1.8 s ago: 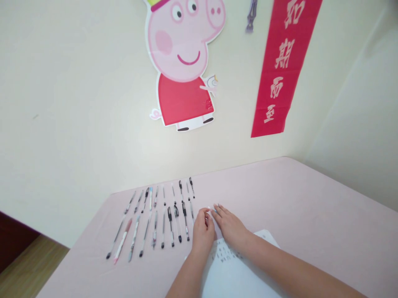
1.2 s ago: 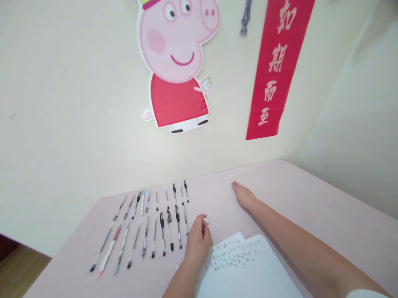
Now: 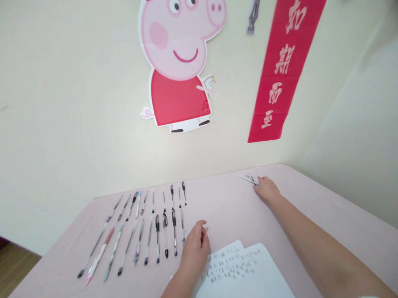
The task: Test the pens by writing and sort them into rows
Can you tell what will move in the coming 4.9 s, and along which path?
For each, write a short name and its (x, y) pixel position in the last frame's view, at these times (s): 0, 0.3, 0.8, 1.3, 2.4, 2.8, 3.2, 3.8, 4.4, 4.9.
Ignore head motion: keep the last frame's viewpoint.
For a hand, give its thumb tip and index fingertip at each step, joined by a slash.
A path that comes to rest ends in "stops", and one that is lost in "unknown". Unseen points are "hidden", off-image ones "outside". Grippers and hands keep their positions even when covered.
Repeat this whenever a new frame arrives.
clear pen with black grip: (185, 192) (185, 192) (185, 192) (185, 192) (185, 192) (185, 192) (185, 193) (190, 196) (191, 226) (198, 242)
left hand: (205, 234)/(207, 224) (205, 235)/(207, 224) (206, 235)/(207, 224) (205, 234)/(208, 224) (210, 240)/(214, 241) (209, 240)/(215, 240) (209, 242)/(216, 241) (207, 239)/(211, 238) (186, 216)/(192, 215) (198, 220)/(204, 225)
right hand: (255, 184)/(255, 177) (260, 190)/(261, 190) (257, 185)/(258, 186) (257, 185)/(259, 187) (212, 210)/(212, 212) (198, 215)/(194, 216) (186, 205)/(188, 202) (191, 207)/(194, 207) (205, 244)/(210, 250) (205, 225)/(206, 230)

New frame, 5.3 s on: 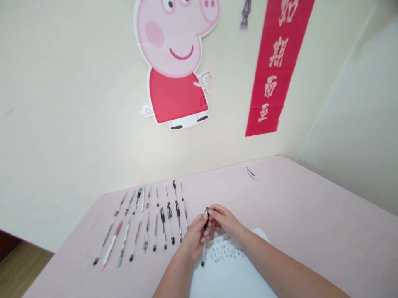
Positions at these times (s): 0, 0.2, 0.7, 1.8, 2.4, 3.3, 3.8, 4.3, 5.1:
clear pen with black grip: (205, 234) (204, 234) (203, 235) (202, 237) (208, 229) (217, 228) (205, 227) (206, 227) (208, 229)
left hand: (209, 214)/(210, 220) (210, 215)/(209, 222) (211, 216)/(210, 221) (210, 215)/(210, 221) (214, 217)/(214, 220) (221, 221)/(220, 230) (207, 213)/(209, 219) (212, 215)/(211, 220) (214, 217)/(216, 223)
right hand: (207, 210)/(207, 214) (207, 211)/(207, 216) (208, 212)/(209, 217) (207, 213)/(208, 217) (211, 207)/(209, 214) (220, 199)/(217, 204) (216, 210)/(212, 210) (214, 204)/(212, 210) (212, 207)/(211, 210)

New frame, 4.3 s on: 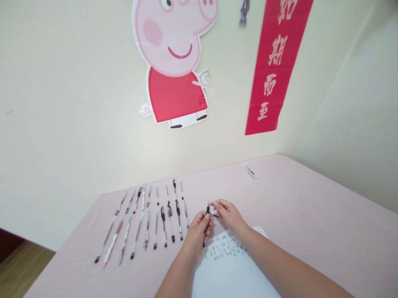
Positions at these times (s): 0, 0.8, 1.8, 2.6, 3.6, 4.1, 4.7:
left hand: (211, 213)/(211, 218) (213, 215)/(215, 221) (214, 215)/(216, 221) (214, 215)/(217, 221) (213, 214)/(216, 219) (219, 219)/(220, 223) (212, 214)/(217, 216)
right hand: (213, 202)/(212, 209) (212, 206)/(210, 209) (213, 206)/(213, 209) (213, 203)/(212, 206) (212, 206)/(212, 206) (223, 190)/(225, 192) (224, 189)/(226, 192)

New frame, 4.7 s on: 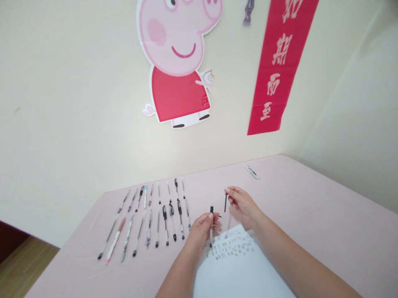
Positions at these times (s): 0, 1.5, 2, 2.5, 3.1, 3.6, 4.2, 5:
clear pen with black grip: (211, 227) (212, 223) (212, 219) (211, 216) (209, 216) (207, 213) (209, 209) (235, 174)
black ink refill: (226, 203) (213, 215) hidden hidden hidden hidden hidden hidden
left hand: (214, 214)/(218, 216) (214, 215)/(208, 214) (214, 218)/(203, 209) (210, 222)/(203, 211) (204, 221)/(203, 216) (204, 223)/(204, 218) stops
right hand: (226, 189)/(228, 192) (217, 215)/(214, 217) (214, 215)/(211, 219) (213, 218)/(209, 215) (213, 224)/(205, 216) (216, 223)/(205, 213) (218, 214)/(208, 207) (239, 177)/(236, 177)

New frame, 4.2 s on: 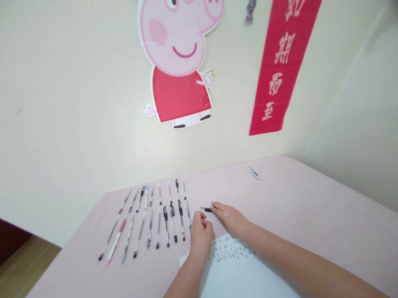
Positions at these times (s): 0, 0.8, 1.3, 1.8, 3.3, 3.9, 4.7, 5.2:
clear pen with black grip: (210, 210) (237, 175) (240, 171) (240, 171) (245, 174) stops
translucent gray pen: (188, 214) (188, 214) (188, 214) (188, 214) (188, 214) (188, 206) (195, 209) (210, 211)
left hand: (205, 224)/(206, 219) (205, 226)/(206, 220) (206, 226)/(207, 220) (206, 226)/(207, 220) (209, 223)/(210, 223) (197, 218)/(199, 213) (193, 221)/(194, 212) (209, 219)/(210, 211)
right hand: (219, 215)/(209, 208) (241, 177)/(237, 178) (243, 174)/(240, 172) (245, 176)/(241, 171) (209, 214)/(202, 212) (211, 215)/(203, 210) (211, 212)/(206, 207) (215, 199)/(211, 202)

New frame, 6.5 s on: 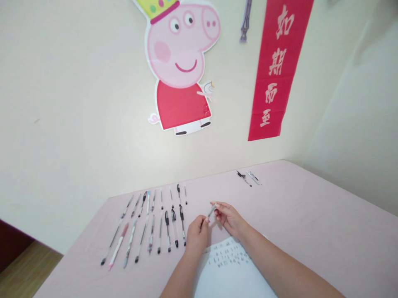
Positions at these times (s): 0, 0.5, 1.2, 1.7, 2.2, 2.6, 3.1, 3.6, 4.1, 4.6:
left hand: (207, 219)/(209, 226) (206, 219)/(209, 225) (206, 218)/(209, 223) (206, 219)/(209, 223) (206, 218)/(209, 224) (206, 219)/(209, 224) (206, 219)/(210, 224) (206, 218)/(209, 224) (206, 219)/(210, 224) (206, 218)/(210, 215)

